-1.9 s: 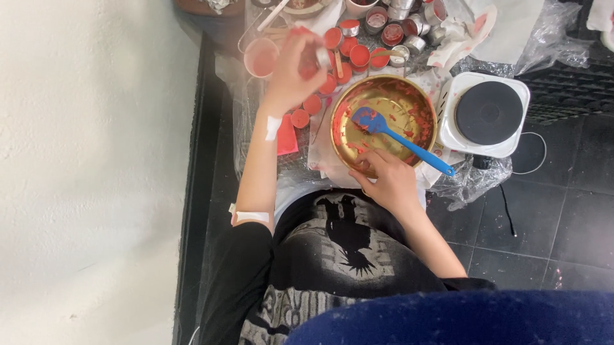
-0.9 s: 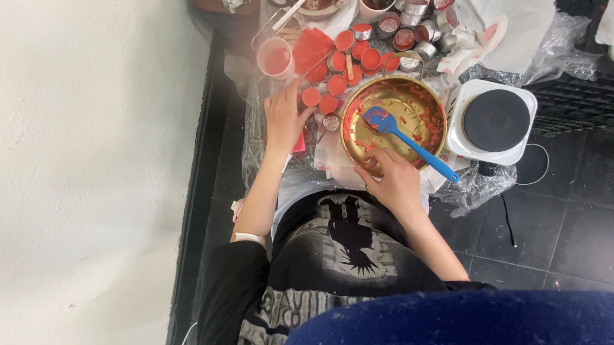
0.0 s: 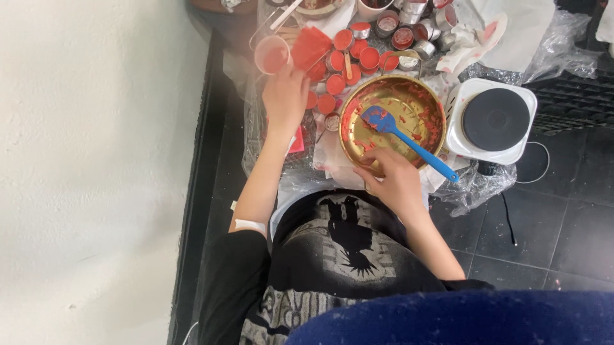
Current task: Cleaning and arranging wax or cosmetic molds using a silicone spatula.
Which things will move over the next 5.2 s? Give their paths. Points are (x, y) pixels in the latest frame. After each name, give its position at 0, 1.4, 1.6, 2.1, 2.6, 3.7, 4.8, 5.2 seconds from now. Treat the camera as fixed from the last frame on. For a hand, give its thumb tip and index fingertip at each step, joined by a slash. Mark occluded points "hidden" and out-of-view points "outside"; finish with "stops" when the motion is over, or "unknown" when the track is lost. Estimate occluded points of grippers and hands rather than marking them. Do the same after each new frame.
blue silicone spatula: (409, 143) (469, 108) (450, 104) (441, 112) (447, 124) (450, 118) (421, 77) (383, 78)
gold metal pot: (392, 126) (392, 126) (392, 126) (380, 124) (381, 122) (383, 121) stops
left hand: (306, 80)/(301, 79) (329, 144)/(315, 117) (382, 199)/(380, 173) (353, 186)/(351, 170) (353, 184)/(343, 165) (353, 188)/(346, 165) (337, 165)/(326, 114) (336, 158)/(329, 107)
right hand: (358, 167)/(369, 158) (495, 104)/(497, 99) (469, 100)/(470, 97) (433, 118)/(436, 89) (442, 126)/(443, 99) (446, 118)/(443, 109) (412, 73)/(416, 72) (376, 80)/(374, 77)

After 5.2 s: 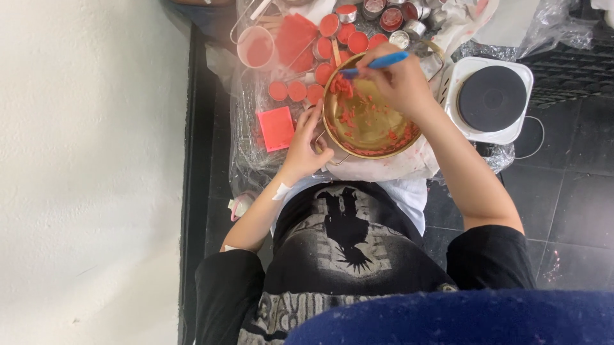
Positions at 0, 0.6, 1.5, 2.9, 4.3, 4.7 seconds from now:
blue silicone spatula: (372, 65) (441, 85) (458, 94) (412, 79) (433, 105) (402, 93)
left hand: (329, 151)/(318, 99) (328, 122)/(324, 95) (332, 102)/(331, 82) (331, 122)/(328, 98) (312, 131)/(308, 99) (314, 130)/(306, 100)
right hand: (364, 68)/(363, 65) (425, 92)/(423, 80) (445, 96)/(439, 101) (408, 77)/(408, 68) (432, 86)/(434, 80) (389, 87)/(425, 53)

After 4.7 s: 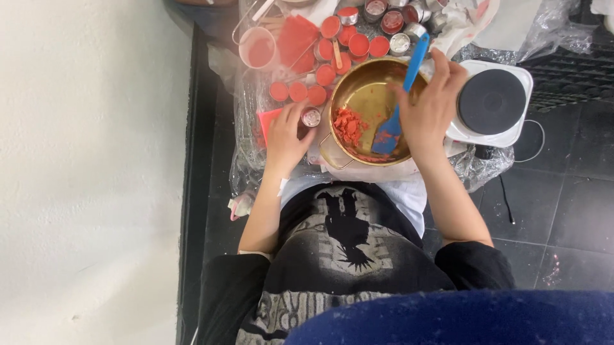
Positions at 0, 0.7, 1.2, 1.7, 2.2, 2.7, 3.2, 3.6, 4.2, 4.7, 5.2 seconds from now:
blue silicone spatula: (403, 94) (412, 107) stops
small metal tin for wax scraps: (311, 117) (318, 114) (346, 117) (342, 110) (335, 109) (334, 113) (335, 112) (334, 110) (336, 115) (343, 112) (362, 114)
left hand: (315, 131)/(308, 101) (325, 127)/(306, 88) (356, 134)/(347, 89) (349, 126)/(339, 94) (340, 124)/(328, 92) (341, 125)/(327, 92) (340, 125)/(327, 93) (340, 123)/(326, 92) (341, 129)/(330, 94) (347, 128)/(344, 96) (360, 131)/(362, 103)
right hand: (390, 89)/(426, 55) (350, 139)/(340, 121) (357, 128)/(352, 107) (372, 137)/(366, 110) (371, 113)/(356, 95) (381, 135)/(379, 122) (361, 136)/(357, 114) (343, 139)/(342, 135) (359, 119)/(357, 105) (348, 120)/(350, 108) (364, 112)/(361, 99)

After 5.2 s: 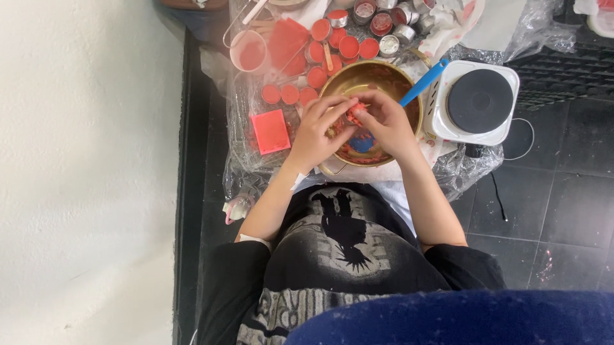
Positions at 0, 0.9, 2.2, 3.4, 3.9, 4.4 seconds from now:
small metal tin for wax scraps: (356, 113) (354, 116) (360, 125) (351, 126) stops
left hand: (354, 130)/(356, 102) (351, 130)/(350, 102) (353, 139)/(354, 111) (351, 138)/(346, 104) (352, 141)/(350, 109) (352, 143)/(350, 111)
right hand: (358, 111)/(355, 98) (369, 109)/(365, 99) (353, 131)/(352, 116) (356, 125)/(348, 110) (353, 127)/(351, 116) (352, 135)/(353, 117)

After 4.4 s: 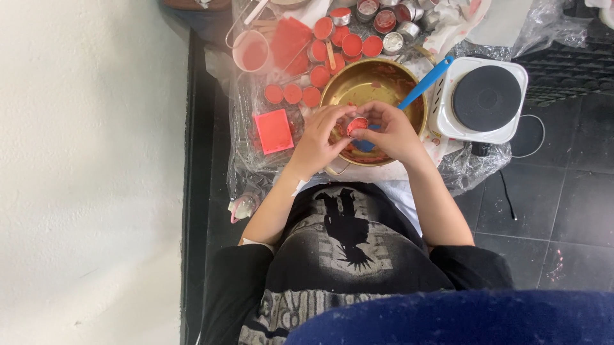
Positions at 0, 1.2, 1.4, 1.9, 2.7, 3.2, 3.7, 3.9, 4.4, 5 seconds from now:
blue silicone spatula: (404, 103) (415, 85) (399, 68) (379, 93) (471, 98) (422, 129) (399, 129) (393, 124) (393, 105) (433, 108)
gold metal pot: (374, 111) (374, 111) (377, 111) (375, 112) (382, 99) (382, 97) (381, 99) stops
small metal tin for wax scraps: (357, 127) (309, 121) stops
left hand: (354, 142)/(352, 109) (319, 144)/(303, 125) (336, 157)/(325, 123) (316, 139)/(323, 122) (323, 136)/(325, 117) (322, 138)/(324, 119) (339, 155)/(331, 131) (343, 159)/(333, 134) (344, 159)/(332, 133) (321, 133)/(308, 110)
right hand: (354, 134)/(355, 115) (427, 64)/(433, 56) (419, 43)/(425, 38) (394, 76)/(400, 67) (482, 88)/(487, 91) (444, 117)/(456, 116) (423, 123)/(431, 124) (419, 117)/(427, 119) (427, 104)/(429, 104) (472, 113)/(471, 111)

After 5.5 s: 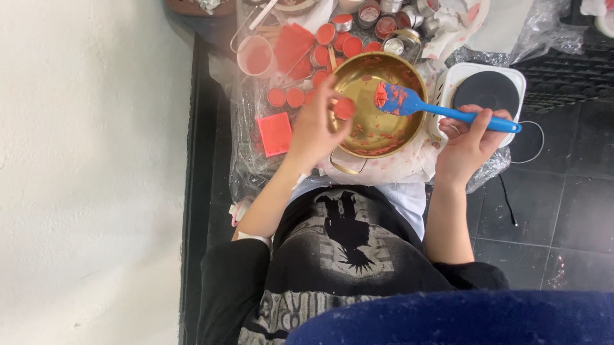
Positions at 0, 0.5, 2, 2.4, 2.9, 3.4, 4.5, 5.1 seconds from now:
blue silicone spatula: (446, 112) (464, 115) (381, 82) (432, 105) (399, 125) (377, 109) (420, 103) (411, 94)
gold metal pot: (376, 104) (376, 104) (376, 104) (375, 103) (369, 104) (359, 105) (354, 107) (354, 107)
small metal tin for wax scraps: (343, 109) (376, 104) (337, 90) (337, 90) (336, 92) (332, 93) (341, 114) (342, 115)
left hand: (348, 118)/(331, 75) (381, 119)/(382, 84) (341, 103)/(328, 77) (343, 101)/(332, 77) (343, 102)/(323, 79) (339, 105)/(315, 83) (350, 126)/(333, 94) (350, 127)/(341, 101)
right hand: (489, 112)/(492, 109) (498, 106)/(510, 112) (390, 61)/(394, 47) (442, 84)/(455, 81) (415, 113)/(428, 112) (399, 94)/(405, 94) (440, 93)/(457, 91) (437, 86)/(442, 77)

